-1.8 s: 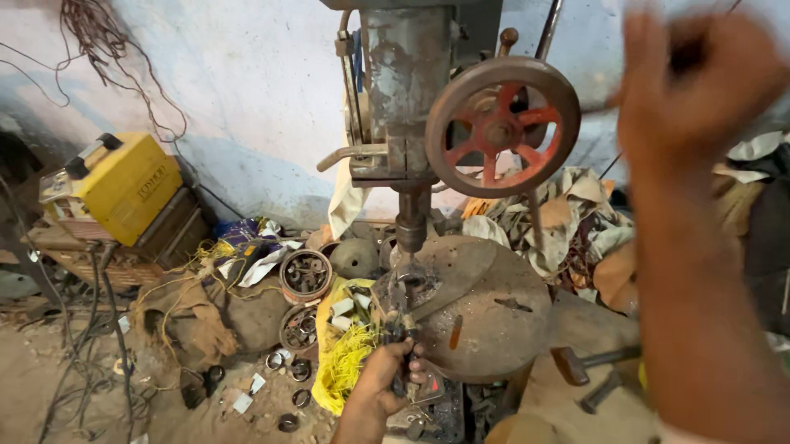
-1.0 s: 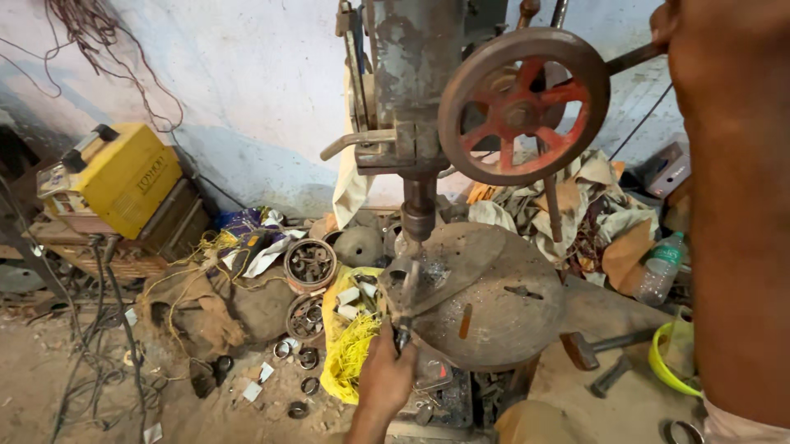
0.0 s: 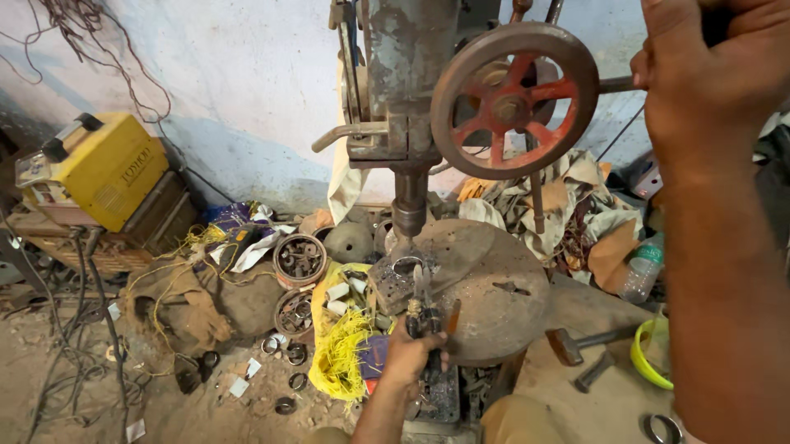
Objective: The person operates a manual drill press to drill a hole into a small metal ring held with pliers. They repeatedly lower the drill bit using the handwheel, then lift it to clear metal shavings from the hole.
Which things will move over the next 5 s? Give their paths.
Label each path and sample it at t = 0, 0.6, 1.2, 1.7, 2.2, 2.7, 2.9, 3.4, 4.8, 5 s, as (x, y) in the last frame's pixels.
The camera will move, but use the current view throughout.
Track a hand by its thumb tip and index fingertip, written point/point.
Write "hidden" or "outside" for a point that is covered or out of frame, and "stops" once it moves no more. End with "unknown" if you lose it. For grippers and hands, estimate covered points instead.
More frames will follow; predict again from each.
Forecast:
drill press feed lever: (618, 84) (609, 116) (596, 133) (595, 141) (581, 159) (611, 108) (615, 103) (614, 107) (580, 172) (579, 172)
right hand: (664, 1)/(653, 32) (685, 61)/(675, 113) (670, 93)/(660, 152) (653, 141)/(644, 195) (617, 153)/(621, 204) (644, 35)/(655, 90) (657, 32)/(668, 79) (661, 42)/(678, 93) (627, 190)/(618, 233) (630, 190)/(621, 235)

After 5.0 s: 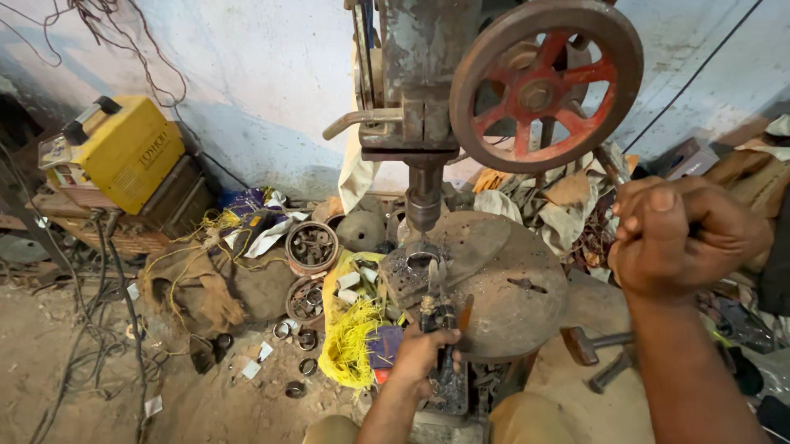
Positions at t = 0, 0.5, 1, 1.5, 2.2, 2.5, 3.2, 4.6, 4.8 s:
drill press feed lever: (609, 166) (611, 166) (610, 166) (608, 166) (606, 166) (606, 167) (617, 147) (603, 170) (606, 166)
right hand: (666, 187)/(652, 236) (669, 188)/(651, 237) (670, 188)/(658, 234) (667, 190)/(651, 234) (669, 190)/(651, 233) (670, 195)/(657, 235) (689, 123)/(671, 172) (657, 196)/(648, 241) (661, 178)/(653, 224)

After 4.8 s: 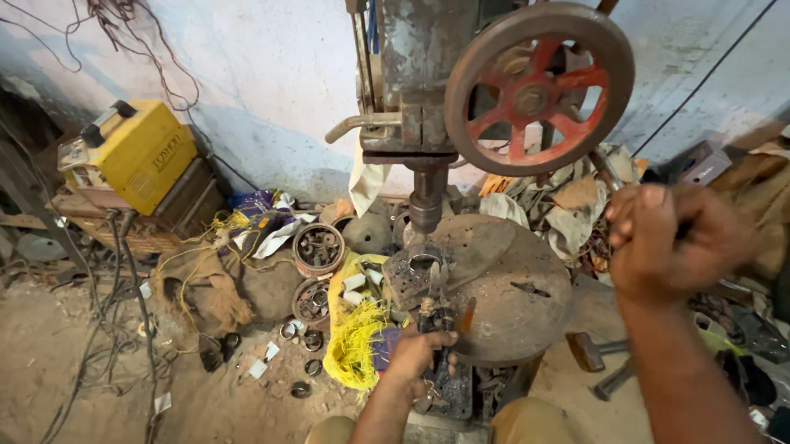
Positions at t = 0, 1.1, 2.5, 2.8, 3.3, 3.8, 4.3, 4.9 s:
drill press feed lever: (606, 170) (603, 176) (594, 158) (585, 168) (592, 159) (584, 170) stops
right hand: (661, 182)/(653, 229) (655, 204)/(651, 243) (568, 199)/(590, 214) (541, 223)/(557, 208) (539, 215)/(571, 158) (547, 209)/(561, 196) stops

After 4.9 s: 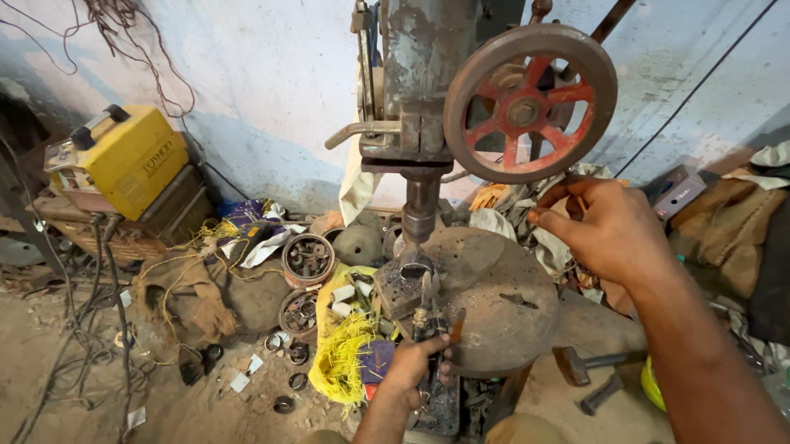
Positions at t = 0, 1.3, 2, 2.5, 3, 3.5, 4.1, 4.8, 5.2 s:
right hand: (537, 220)/(550, 208) (534, 217)/(550, 209) (535, 218)/(551, 208) (536, 218)/(549, 210) (533, 217)/(551, 209) (535, 219)/(550, 210) (534, 222)/(550, 212) (523, 221)/(539, 210) (521, 220)/(538, 207)

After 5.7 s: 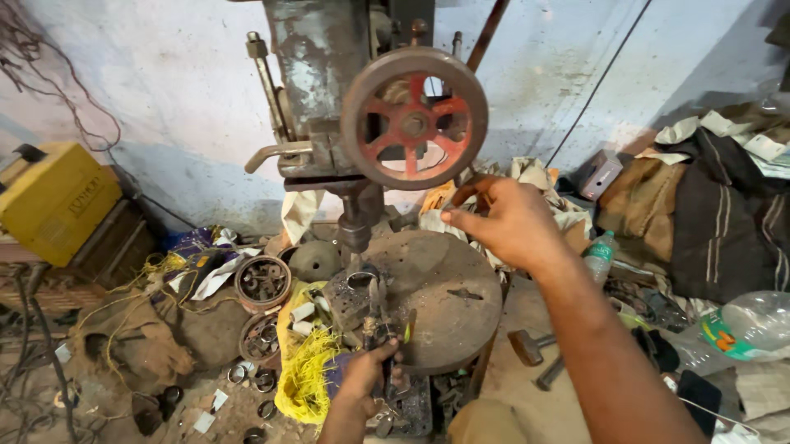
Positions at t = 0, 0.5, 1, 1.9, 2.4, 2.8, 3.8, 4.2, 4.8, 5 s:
metal pliers: (377, 324) (373, 324) (373, 322) (376, 323) (365, 326) (361, 326) (357, 326) (361, 325) (369, 325) (372, 324)
small metal ring: (360, 280) (358, 279) (356, 279) (359, 280) (351, 282) (347, 284) (344, 284) (346, 283) (354, 281) (357, 281)
drill press feed lever: (474, 174) (463, 168) (468, 162) (468, 171) (461, 168) (457, 163) (453, 158) (457, 160) (460, 170) (463, 170)
left hand: (395, 343)/(396, 345) (389, 342)/(391, 346) (390, 339)/(393, 343) (393, 341)/(396, 346) (381, 347)/(384, 345) (379, 345)/(380, 345) (379, 343)/(382, 336) (379, 345)/(380, 340) (385, 345)/(387, 345) (389, 343)/(390, 346)
right hand: (446, 220)/(460, 204) (439, 219)/(450, 207) (439, 217)/(451, 206) (442, 220)/(454, 202) (435, 224)/(445, 209) (430, 225)/(440, 211) (425, 225)/(435, 211) (427, 222)/(439, 208) (436, 221)/(448, 208) (440, 220)/(450, 208)

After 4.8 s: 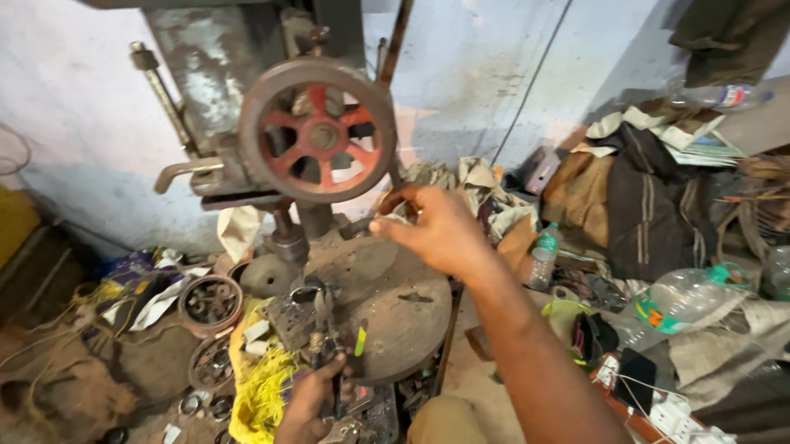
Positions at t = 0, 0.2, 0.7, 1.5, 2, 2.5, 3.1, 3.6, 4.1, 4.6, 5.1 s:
drill press feed lever: (395, 176) (398, 176) (397, 176) (400, 175) (402, 174) (407, 176) (406, 175) (414, 181) stops
right hand: (374, 229)/(387, 214) (379, 227)/(389, 215) (376, 225)/(386, 210) (380, 226)/(392, 213) (384, 226)/(397, 210) (389, 224)/(398, 210) (384, 222)/(395, 210) (394, 225)/(406, 215) (390, 227)/(403, 218) (390, 228)/(406, 219) (388, 222)/(404, 213)

